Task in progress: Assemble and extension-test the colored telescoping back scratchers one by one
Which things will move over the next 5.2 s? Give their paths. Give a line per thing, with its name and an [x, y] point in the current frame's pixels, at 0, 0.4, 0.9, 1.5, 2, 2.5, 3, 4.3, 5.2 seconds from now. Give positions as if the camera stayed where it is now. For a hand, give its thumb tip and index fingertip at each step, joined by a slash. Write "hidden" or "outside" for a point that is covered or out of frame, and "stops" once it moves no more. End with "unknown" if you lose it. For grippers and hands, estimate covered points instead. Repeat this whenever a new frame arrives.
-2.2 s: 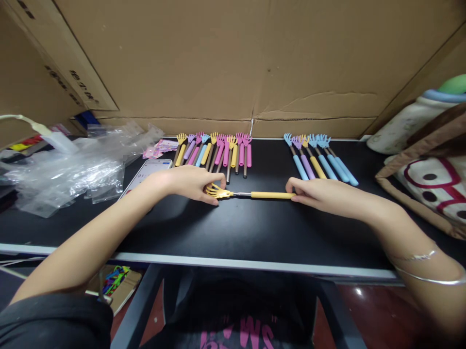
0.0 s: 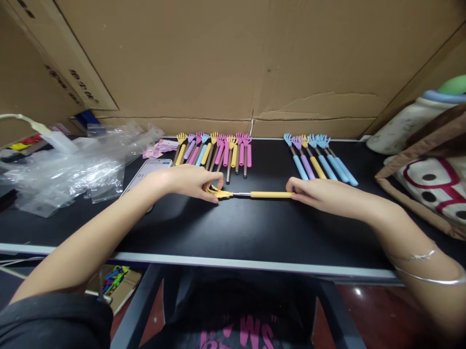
yellow telescoping back scratcher: [252, 195] [252, 195] [252, 195] [252, 194] [252, 195] [252, 195] [253, 194] [254, 192] [262, 195]
left hand: [217, 202]/[215, 191] [217, 202]/[216, 191] [217, 201]/[215, 191] [217, 201]/[214, 191] [217, 203]/[214, 191] [216, 204]/[216, 190] [219, 201]/[217, 187] [230, 193]/[227, 191] [251, 189]/[237, 192]
right hand: [291, 195]/[295, 197] [291, 195]/[295, 197] [291, 195]/[295, 198] [291, 197]/[295, 198] [292, 200]/[295, 199] [293, 201]/[293, 198] [293, 200]/[293, 198] [275, 195]/[275, 191] [264, 193]/[268, 193]

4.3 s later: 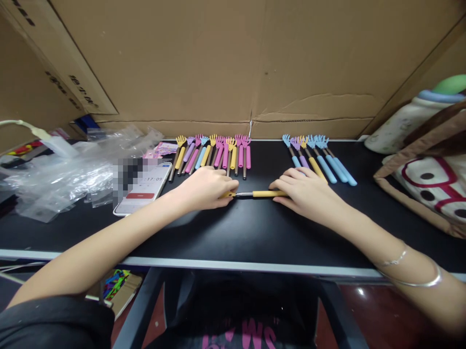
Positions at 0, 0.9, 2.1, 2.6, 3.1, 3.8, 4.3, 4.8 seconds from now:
yellow telescoping back scratcher: [254, 194] [262, 197] [266, 162] [263, 185] [263, 172] [265, 164] [268, 159] [267, 169]
left hand: [229, 194]/[227, 193] [251, 191]/[237, 194] [186, 155]/[180, 165] [242, 177]/[233, 185] [225, 167]/[211, 168] [141, 151]/[132, 157] [143, 156]/[142, 162] [230, 166]/[218, 174]
right hand: [275, 196]/[275, 192] [263, 194]/[267, 194] [339, 168]/[334, 168] [275, 182]/[279, 184] [293, 175]/[299, 171] [377, 170]/[388, 166] [378, 172]/[384, 162] [288, 169]/[288, 171]

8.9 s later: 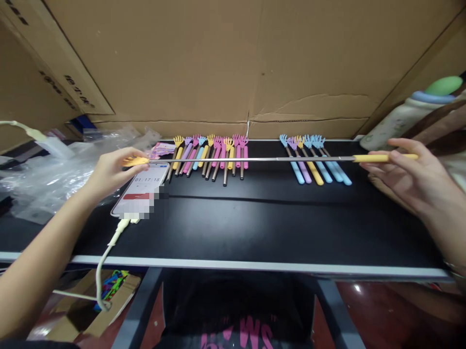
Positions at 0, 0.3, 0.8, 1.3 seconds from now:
yellow telescoping back scratcher: [268, 159] [262, 159] [256, 169] [257, 168]
left hand: [149, 165]/[145, 160] [148, 158]/[143, 156] [218, 168]/[216, 164] [222, 162]/[215, 157]
right hand: [383, 155]/[389, 144] [385, 160]/[395, 150] [299, 169]/[287, 167] [292, 174]/[292, 177]

